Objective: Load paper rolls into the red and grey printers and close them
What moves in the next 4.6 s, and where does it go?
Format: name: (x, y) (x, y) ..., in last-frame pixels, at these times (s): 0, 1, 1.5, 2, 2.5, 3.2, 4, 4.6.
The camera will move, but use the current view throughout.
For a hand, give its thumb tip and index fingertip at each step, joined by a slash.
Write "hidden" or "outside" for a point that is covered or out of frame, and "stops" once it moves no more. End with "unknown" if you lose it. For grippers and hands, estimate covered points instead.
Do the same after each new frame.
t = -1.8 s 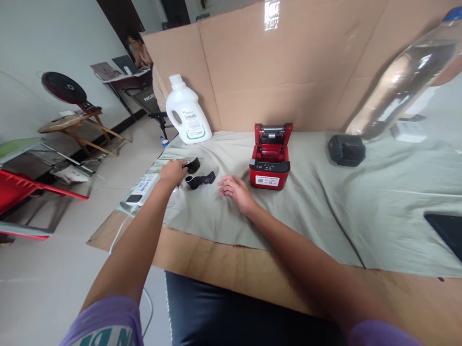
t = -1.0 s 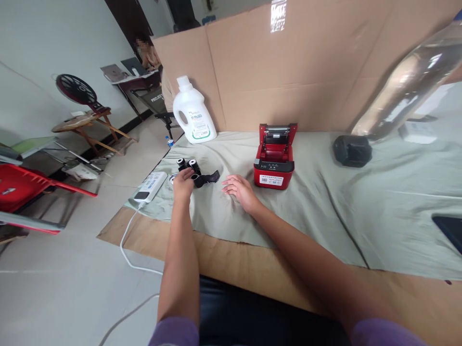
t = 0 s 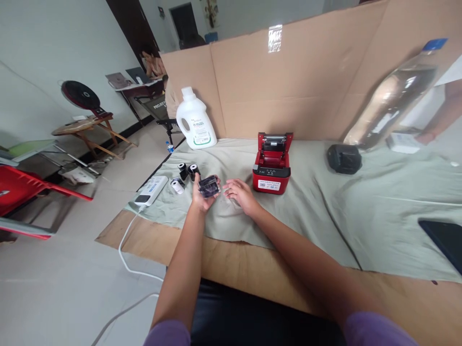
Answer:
black paper roll with crinkled tail: (208, 186) (224, 198) (259, 164) (268, 167) hidden hidden hidden hidden
left hand: (198, 171)/(214, 177) (215, 170)/(234, 181) (245, 183)/(246, 175) (265, 179)/(270, 173) (263, 175)/(269, 173) (267, 172)/(273, 168) (257, 162)/(255, 149) (257, 161)/(259, 151)
right hand: (229, 184)/(228, 183) (229, 193)/(229, 194) (265, 159)/(262, 158) (275, 162)/(272, 161) (289, 141)/(291, 133) (288, 165)/(287, 153) (287, 165)/(286, 153) (290, 162)/(286, 155)

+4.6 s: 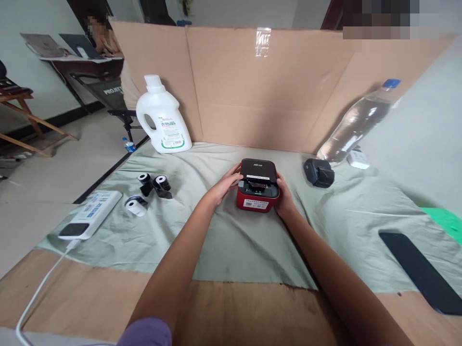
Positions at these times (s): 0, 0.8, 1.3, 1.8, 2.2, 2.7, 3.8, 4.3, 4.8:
left hand: (242, 176)/(243, 162) (243, 178)/(244, 162) (242, 174)/(243, 164) (242, 177)/(246, 166) (243, 178)/(245, 165) (243, 173)/(243, 167) (243, 169)/(249, 167) (240, 175)/(244, 182) (242, 177)/(246, 181)
right hand: (277, 178)/(272, 169) (274, 181)/(271, 169) (278, 177)/(271, 169) (275, 179)/(270, 168) (273, 182)/(271, 168) (278, 177)/(270, 169) (281, 174)/(277, 164) (280, 181)/(273, 179) (281, 188)/(274, 178)

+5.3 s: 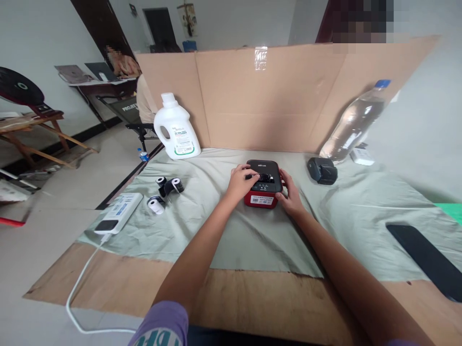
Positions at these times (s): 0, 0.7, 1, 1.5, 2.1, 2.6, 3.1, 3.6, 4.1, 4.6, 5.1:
red printer with black lid: (263, 185) (240, 172) (194, 155) (185, 160) stops
small dark grey printer: (322, 171) (322, 171) (322, 171) (322, 171) (319, 169) (287, 179) (258, 192) stops
left hand: (258, 175)/(260, 177) (232, 163)/(233, 163) (187, 148)/(187, 149) (177, 153)/(176, 151) (256, 217)/(261, 207) (267, 246)/(274, 227) (267, 254)/(262, 258) (249, 189)/(247, 186) (249, 189)/(248, 188) (250, 189)/(250, 185) (249, 186)/(249, 177)
right hand: (273, 193)/(279, 169) (237, 188)/(251, 156) (191, 168)/(202, 140) (190, 169)/(197, 151) (313, 173)/(335, 161) (281, 187)/(303, 168) (249, 198)/(271, 179) (276, 191)/(269, 193) (273, 193)/(269, 189) stops

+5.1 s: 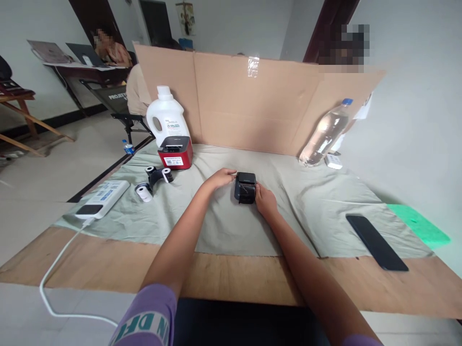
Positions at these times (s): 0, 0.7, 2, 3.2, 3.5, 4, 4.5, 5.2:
black paper roll with white core: hidden (246, 184) (245, 173) (223, 181) (223, 183) (220, 184) (219, 181) (220, 185)
left hand: (236, 179)/(237, 171) (237, 168)/(240, 162) (242, 174)/(243, 168) (227, 192)/(220, 171) (227, 192)/(226, 177) (219, 186)/(223, 179) (216, 184)/(221, 176) (216, 183)/(226, 182)
right hand: (257, 185)/(254, 182) (257, 186)/(254, 182) (257, 185)/(254, 182) (227, 178)/(232, 184) (227, 177)/(225, 183) (228, 170)/(235, 178) (229, 170)/(229, 173) (239, 162)/(235, 162)

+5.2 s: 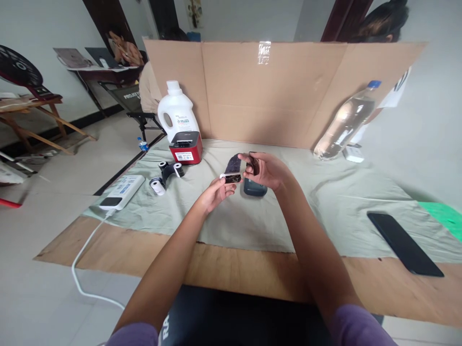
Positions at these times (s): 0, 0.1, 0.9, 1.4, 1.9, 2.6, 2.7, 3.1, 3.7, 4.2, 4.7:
black paper roll with white core: (230, 179) (230, 179) (230, 183) (233, 180) (230, 181) (237, 188) (236, 188) (231, 181) stops
left hand: (226, 177)/(237, 176) (225, 177)/(236, 176) (229, 182)/(233, 169) (235, 191)/(236, 171) (237, 194)/(233, 174) (238, 201)/(236, 180) (238, 202)/(236, 182) (235, 189)/(236, 174) stops
right hand: (249, 155)/(245, 156) (250, 155)/(244, 155) (254, 162)/(255, 169) (238, 181)/(239, 186) (233, 176)/(230, 183) (235, 188)/(244, 192) (234, 188)/(245, 192) (236, 181)/(234, 185) (235, 182)/(242, 184) (234, 181)/(243, 182) (233, 181)/(238, 182)

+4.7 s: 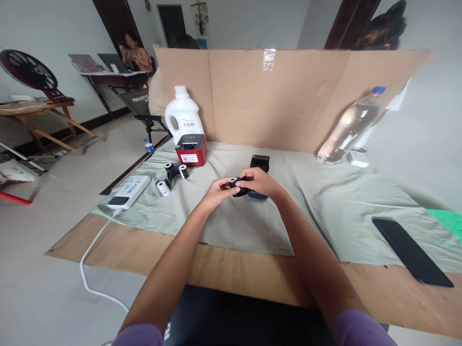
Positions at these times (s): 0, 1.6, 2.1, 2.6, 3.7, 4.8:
black paper roll with white core: (234, 184) hidden (178, 185) stops
paper roll with long dark tail: (183, 172) (183, 172) (183, 172) (199, 163) (267, 206) (270, 207)
left hand: (241, 190)/(240, 180) (216, 179)/(216, 160) (210, 174)/(209, 159) (206, 172)/(209, 166) (267, 208)/(269, 200) (270, 211)/(270, 212)

